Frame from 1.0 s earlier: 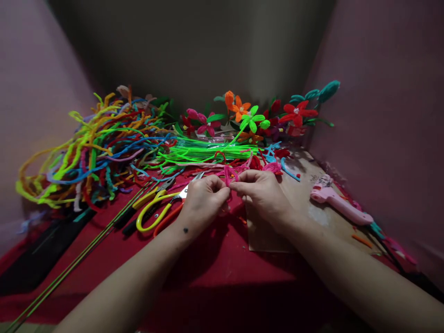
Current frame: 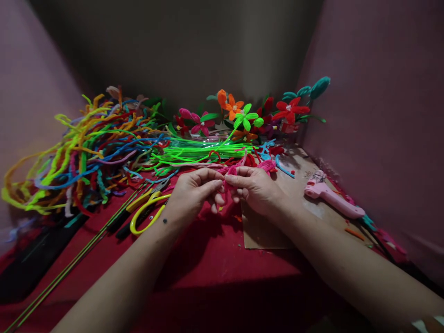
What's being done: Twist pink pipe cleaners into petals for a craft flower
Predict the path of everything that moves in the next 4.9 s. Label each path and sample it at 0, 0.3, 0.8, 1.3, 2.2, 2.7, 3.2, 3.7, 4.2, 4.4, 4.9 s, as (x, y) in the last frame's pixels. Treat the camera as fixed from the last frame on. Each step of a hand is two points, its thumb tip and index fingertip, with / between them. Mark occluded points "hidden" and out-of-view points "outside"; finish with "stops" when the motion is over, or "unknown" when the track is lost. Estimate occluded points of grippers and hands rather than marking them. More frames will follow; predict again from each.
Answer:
pink pipe cleaner petal: (228, 180) (227, 183) (225, 188) (220, 189) (226, 179) (226, 176) (224, 175) (226, 175) (224, 172) stops
left hand: (224, 182)/(225, 181) (229, 185)/(228, 188) (225, 189)/(221, 195) (216, 183)/(217, 180) (229, 188)/(227, 191) (229, 186)/(226, 188) (227, 182)/(225, 185) (223, 182)/(224, 183) (226, 182)/(223, 181) (227, 182)/(224, 183) (226, 179)/(224, 187)
right hand: (227, 178)/(226, 179) (225, 179)/(227, 181) (225, 178)/(227, 181) (222, 182)/(226, 181) (227, 175)/(232, 176) (229, 185)/(231, 190) (226, 184)/(227, 182) stops

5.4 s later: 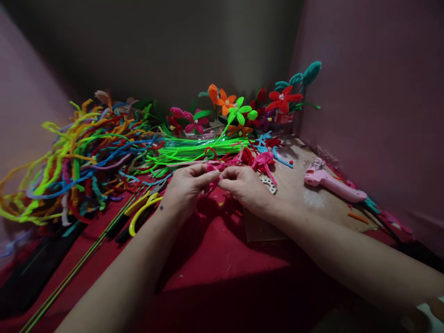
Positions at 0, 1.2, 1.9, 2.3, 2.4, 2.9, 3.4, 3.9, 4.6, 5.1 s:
pink pipe cleaner petal: (217, 172) (215, 181) (219, 178) (224, 167) (224, 167) (215, 182) (214, 183) (219, 179) (222, 174) (228, 167)
left hand: (220, 174)/(217, 177) (217, 169)/(211, 175) (221, 174)/(214, 184) (227, 179)/(219, 187) (224, 176)/(220, 183) (215, 174)/(213, 175) (215, 172)/(212, 179) (222, 178)/(220, 183) (224, 176)/(220, 183) (221, 174)/(216, 182)
right hand: (218, 183)/(220, 188) (215, 188)/(226, 193) (217, 186)/(230, 192) (223, 175)/(233, 182) (223, 176)/(232, 183) (216, 194)/(223, 200) (215, 194)/(221, 200) (220, 190)/(224, 196) (219, 190)/(224, 193) (226, 172)/(234, 177)

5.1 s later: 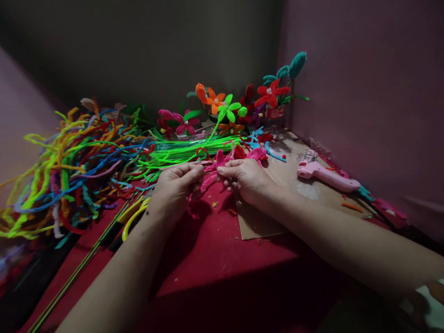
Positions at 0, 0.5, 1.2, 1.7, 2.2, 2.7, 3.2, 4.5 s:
pink pipe cleaner petal: (218, 166) (227, 159) (229, 156) (238, 150) (234, 152) (218, 159) (215, 163) (214, 178)
left hand: (211, 174)/(207, 182) (231, 183)/(225, 183) (231, 183)/(230, 187) (224, 175)/(222, 174) (231, 182)/(227, 190) (215, 170)/(215, 175) (215, 176)/(214, 184) (212, 171)/(215, 171)
right hand: (216, 171)/(224, 176) (222, 163)/(231, 172) (223, 160)/(228, 168) (229, 153)/(236, 158) (226, 156)/(233, 164) (215, 168)/(222, 176) (213, 171)/(218, 178) (212, 185)/(221, 187)

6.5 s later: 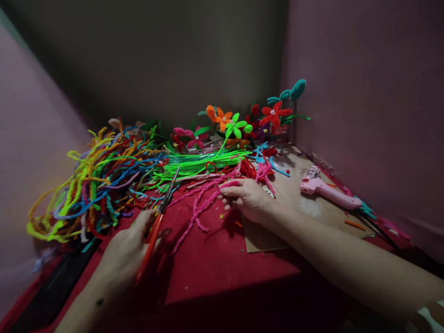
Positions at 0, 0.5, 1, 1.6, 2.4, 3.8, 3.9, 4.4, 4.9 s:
pink pipe cleaner petal: (229, 185) (227, 188) (227, 190) (221, 190) (216, 196) (220, 197) (214, 190) (244, 157) (265, 166)
red-handled scissors: hidden hidden (190, 223) (188, 219) (177, 223) stops
long pink pipe cleaner: hidden hidden hidden hidden hidden (186, 229) (186, 229) (208, 221) (212, 220)
right hand: (221, 192)/(223, 192) (219, 199)/(220, 198) (223, 207)/(224, 204) (214, 202)/(216, 200) (215, 196)/(216, 203) (219, 184)/(221, 198) (218, 186)/(218, 196) (209, 230)/(210, 234) (210, 229)/(207, 231)

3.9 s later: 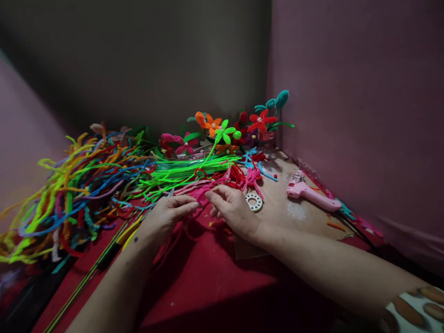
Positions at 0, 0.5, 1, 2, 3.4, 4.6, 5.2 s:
pink pipe cleaner petal: (202, 198) (231, 164) (250, 173) (250, 176) stops
long pink pipe cleaner: (173, 239) (195, 231) (200, 229) (190, 230) (172, 209) (191, 185) (189, 189)
left hand: (203, 206)/(197, 213) (235, 171)/(231, 174) (256, 171)/(249, 178) (195, 209)/(193, 212) (188, 209)/(184, 217) (150, 180)/(158, 179) (141, 182)/(144, 177)
right hand: (206, 194)/(206, 204) (197, 240)/(199, 244) (198, 239)/(196, 240) (198, 247)/(204, 249) (210, 197)/(204, 187) (231, 164)/(226, 164) (235, 159)/(234, 175)

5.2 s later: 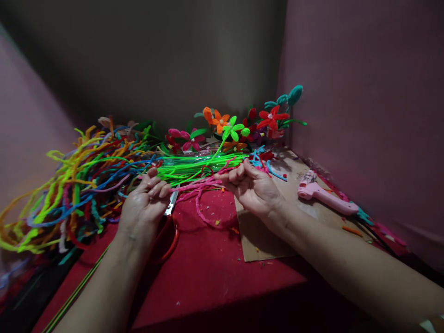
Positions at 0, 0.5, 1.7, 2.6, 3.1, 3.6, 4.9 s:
long pink pipe cleaner: (198, 185) (202, 192) (199, 212) (198, 187) (197, 191) (192, 211) (186, 198)
left hand: (148, 176)/(152, 171) (154, 169)/(158, 168) (141, 167)/(158, 165) (174, 169)/(177, 173) (169, 169)/(173, 173) (165, 168)/(172, 174) (176, 174)/(176, 165)
right hand: (245, 155)/(244, 172) (249, 153)/(241, 165) (242, 157)/(221, 175) (209, 199)/(213, 202) (210, 203)/(210, 211) (198, 225)/(205, 234) (196, 213)/(198, 227)

